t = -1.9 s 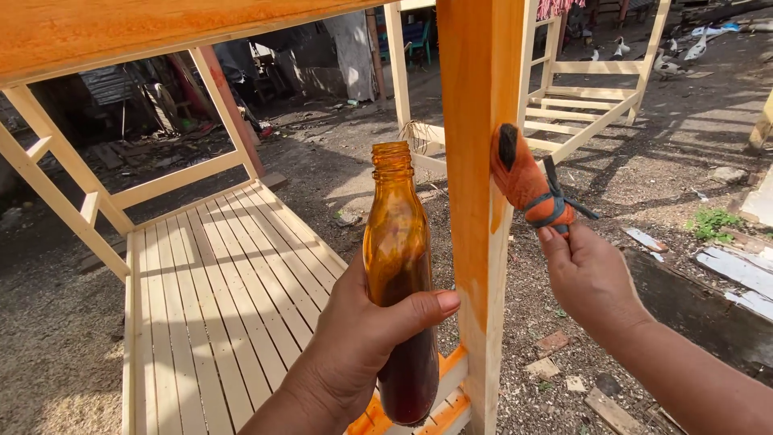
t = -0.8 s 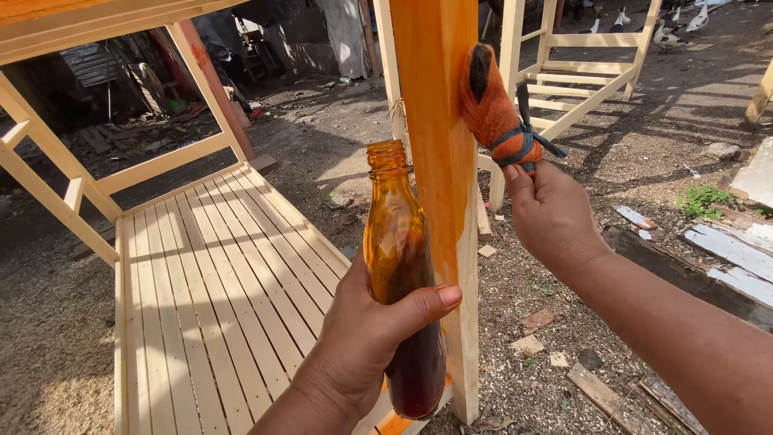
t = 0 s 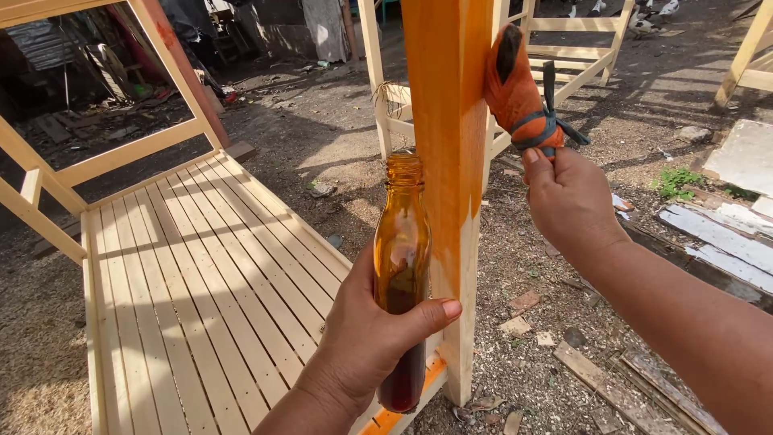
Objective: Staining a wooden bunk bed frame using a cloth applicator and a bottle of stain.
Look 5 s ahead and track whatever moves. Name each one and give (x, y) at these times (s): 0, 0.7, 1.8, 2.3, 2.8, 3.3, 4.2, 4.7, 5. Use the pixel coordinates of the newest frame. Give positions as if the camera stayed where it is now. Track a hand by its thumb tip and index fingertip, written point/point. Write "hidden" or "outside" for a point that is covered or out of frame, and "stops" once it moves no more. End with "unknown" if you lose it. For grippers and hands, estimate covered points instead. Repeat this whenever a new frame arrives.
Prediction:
amber glass stain bottle: (402, 284) (469, 295) (477, 354) (477, 390) (474, 417) (474, 422) (479, 424) (489, 430) (485, 424)
orange cloth applicator with blue tie: (521, 97) (499, 296) (488, 209) (490, 296) (495, 263) (483, 241) (480, 272) (490, 305) (501, 230)
left hand: (452, 307)/(417, 247) (525, 304)/(463, 258) (531, 363)/(454, 313) (521, 396)/(470, 356) (520, 414)/(470, 374) (518, 420)/(464, 381) (524, 427)/(469, 382) (532, 430)/(477, 383) (529, 427)/(470, 379)
right hand: (526, 164)/(527, 191) (519, 328)/(527, 344) (502, 256)/(501, 268) (504, 329)/(500, 336) (504, 292)/(503, 310) (489, 263)/(490, 285) (489, 292)/(491, 314) (500, 320)/(502, 340) (504, 247)/(503, 271)

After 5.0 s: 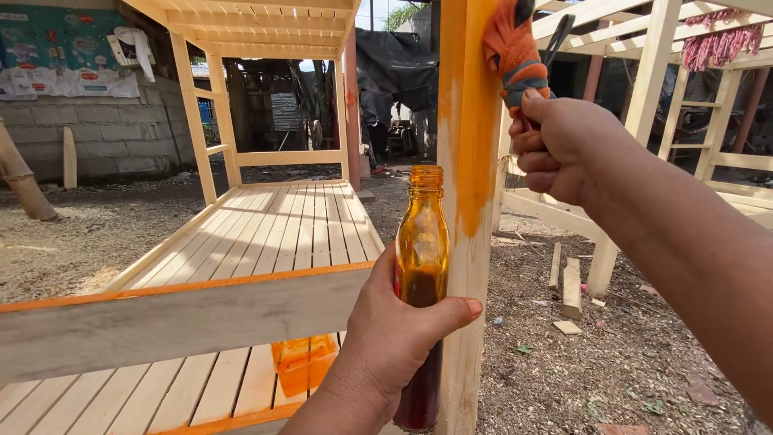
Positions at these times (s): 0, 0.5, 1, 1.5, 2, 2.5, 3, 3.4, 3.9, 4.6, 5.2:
amber glass stain bottle: (422, 295) (417, 317) (421, 312) (414, 336) (390, 368) (381, 381) (384, 384) (391, 381) (394, 394) (392, 399) (396, 414)
orange cloth applicator with blue tie: (517, 54) (496, 295) (514, 43) (524, 276) (499, 248) (501, 276) (474, 270) (478, 264) (494, 280) (491, 386) (478, 366)
left hand: (480, 305)/(430, 245) (473, 325)/(435, 268) (482, 328)/(430, 268) (469, 339)/(432, 290) (438, 382)/(405, 316) (432, 398)/(396, 327) (432, 403)/(401, 328) (440, 397)/(401, 330) (442, 411)/(407, 337) (446, 420)/(410, 343) outside/(403, 353)
right hand: (527, 103)/(521, 135) (506, 328)/(505, 363) (532, 51)/(524, 82) (534, 325)/(528, 350) (515, 299)/(508, 307) (503, 335)/(504, 338) (482, 297)/(483, 319) (485, 301)/(484, 322) (489, 312)/(489, 330) (496, 417)/outside (482, 396)/(488, 421)

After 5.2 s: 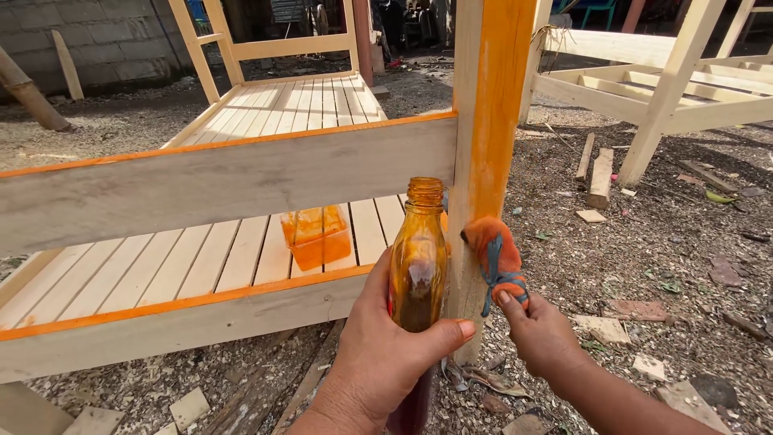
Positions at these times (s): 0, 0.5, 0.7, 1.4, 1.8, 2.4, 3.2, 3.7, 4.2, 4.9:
amber glass stain bottle: (417, 306) (403, 319) (399, 323) (347, 289) (339, 281) (400, 284) (409, 268) (414, 277) (420, 274) (417, 290)
orange cloth applicator with blue tie: (499, 261) (534, 261) (525, 276) (511, 292) (509, 291) (502, 241) (547, 66) (514, 289) (547, 103) (501, 324)
left hand: (468, 329)/(422, 246) (421, 377)/(373, 271) (408, 383)/(371, 275) (348, 335)/(367, 239) (343, 324)/(370, 227) (426, 337)/(371, 245) (456, 297)/(389, 222) (459, 302)/(401, 226) (468, 305)/(393, 229) (463, 313)/(401, 239)
right hand: (502, 289)/(506, 312) (575, 302)/(573, 307) (569, 317)/(563, 319) (546, 326)/(547, 339) (538, 323)/(547, 340) (534, 299)/(543, 312) (545, 133)/(545, 164) (511, 323)/(522, 353) (541, 140)/(538, 168) (500, 350)/(507, 378)

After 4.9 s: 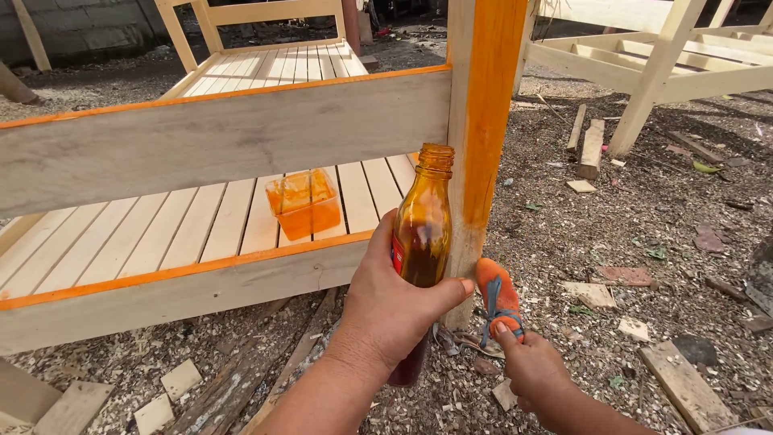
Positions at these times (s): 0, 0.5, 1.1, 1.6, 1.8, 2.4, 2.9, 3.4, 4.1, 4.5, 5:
amber glass stain bottle: (419, 263) (409, 277) (424, 268) (428, 262) (426, 268) (425, 269) (427, 270) (430, 266) (435, 275) (429, 277) (431, 285)
orange cloth applicator with blue tie: (500, 300) (482, 297) (538, 136) (492, 324) (485, 279) (493, 266) (488, 225) (503, 200) (513, 120) (498, 273) (499, 235)
left hand: (468, 287)/(402, 212) (462, 304)/(400, 225) (471, 295)/(398, 216) (474, 291)/(401, 216) (475, 293)/(415, 213) (474, 289)/(409, 216) (480, 293)/(412, 219) (485, 290)/(404, 215) (485, 298)/(402, 220) (483, 300)/(410, 226) (481, 313)/(410, 237)
right hand: (499, 326)/(505, 353) (490, 308)/(497, 325) (544, 187)/(538, 215) (493, 348)/(512, 366) (487, 294)/(511, 319) (500, 307)/(518, 319) (496, 271)/(514, 284) (509, 240)/(529, 254) (510, 176)/(531, 189) (513, 304)/(529, 313) (507, 276)/(524, 282)

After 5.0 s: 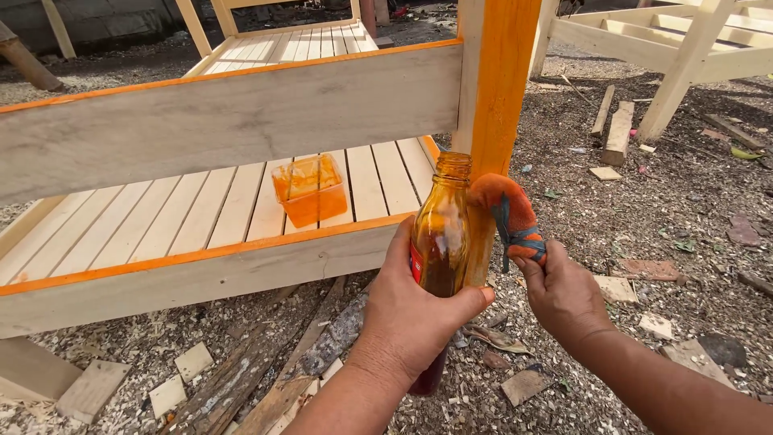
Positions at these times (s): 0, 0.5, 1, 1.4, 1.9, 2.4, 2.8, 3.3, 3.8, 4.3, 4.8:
amber glass stain bottle: (437, 269) (429, 281) (431, 278) (423, 270) (420, 270) (414, 265) (409, 267) (397, 269) (400, 272) (399, 272) (367, 259)
orange cloth applicator with blue tie: (512, 217) (512, 307) (497, 282) (511, 267) (484, 274) (492, 252) (495, 290) (494, 276) (482, 246) (525, 107) (483, 202)
left hand: (489, 298)/(416, 221) (477, 307)/(416, 232) (478, 308)/(425, 238) (474, 291)/(407, 218) (468, 295)/(408, 225) (464, 281)/(401, 214) (455, 288)/(400, 223) (443, 290)/(384, 220) (451, 292)/(387, 224) (445, 290)/(378, 223) (412, 274)/(346, 208)
right hand: (521, 261)/(539, 266) (520, 334)/(539, 345) (499, 292)/(510, 311) (522, 287)/(525, 311) (496, 276)/(492, 286) (508, 264)/(519, 287) (501, 300)/(505, 313) (505, 280)/(499, 291) (496, 249)/(493, 261) (529, 164)/(524, 186) (490, 243)/(493, 272)

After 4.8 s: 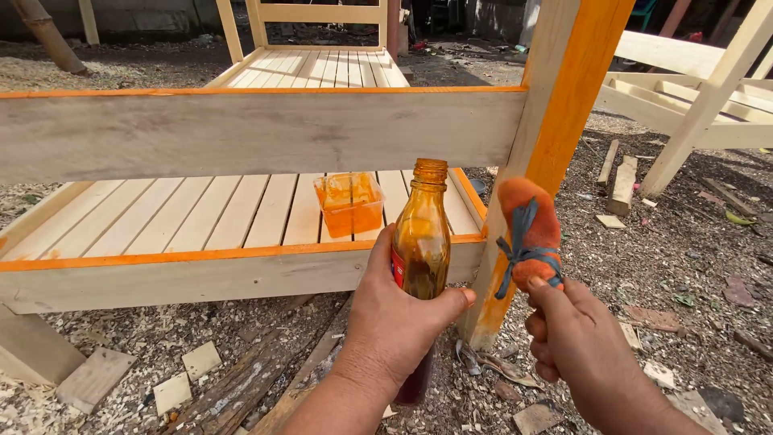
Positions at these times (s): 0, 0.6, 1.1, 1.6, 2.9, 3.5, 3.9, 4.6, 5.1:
amber glass stain bottle: (419, 275) (374, 247) (348, 252) (279, 266) (325, 240) (296, 244) (276, 253) (310, 245) (316, 244)
orange cloth applicator with blue tie: (530, 233) (414, 126) (486, 159) (461, 219) (447, 209) (440, 138) (392, 143) (512, 154) (480, 202)
left hand: (470, 296)/(399, 222) (422, 270)/(341, 201) (372, 302)/(311, 203) (294, 324)/(272, 211) (330, 300)/(294, 195) (339, 289)/(263, 208) (325, 284)/(238, 211) (353, 290)/(276, 202) (357, 292)/(281, 204)
right hand: (534, 274)/(533, 304) (420, 185)/(436, 193) (542, 203)/(530, 225) (522, 226)/(516, 240) (496, 259)/(494, 277) (437, 187)/(456, 199) (401, 196)/(427, 204) (491, 201)/(506, 221) (457, 234)/(473, 240)

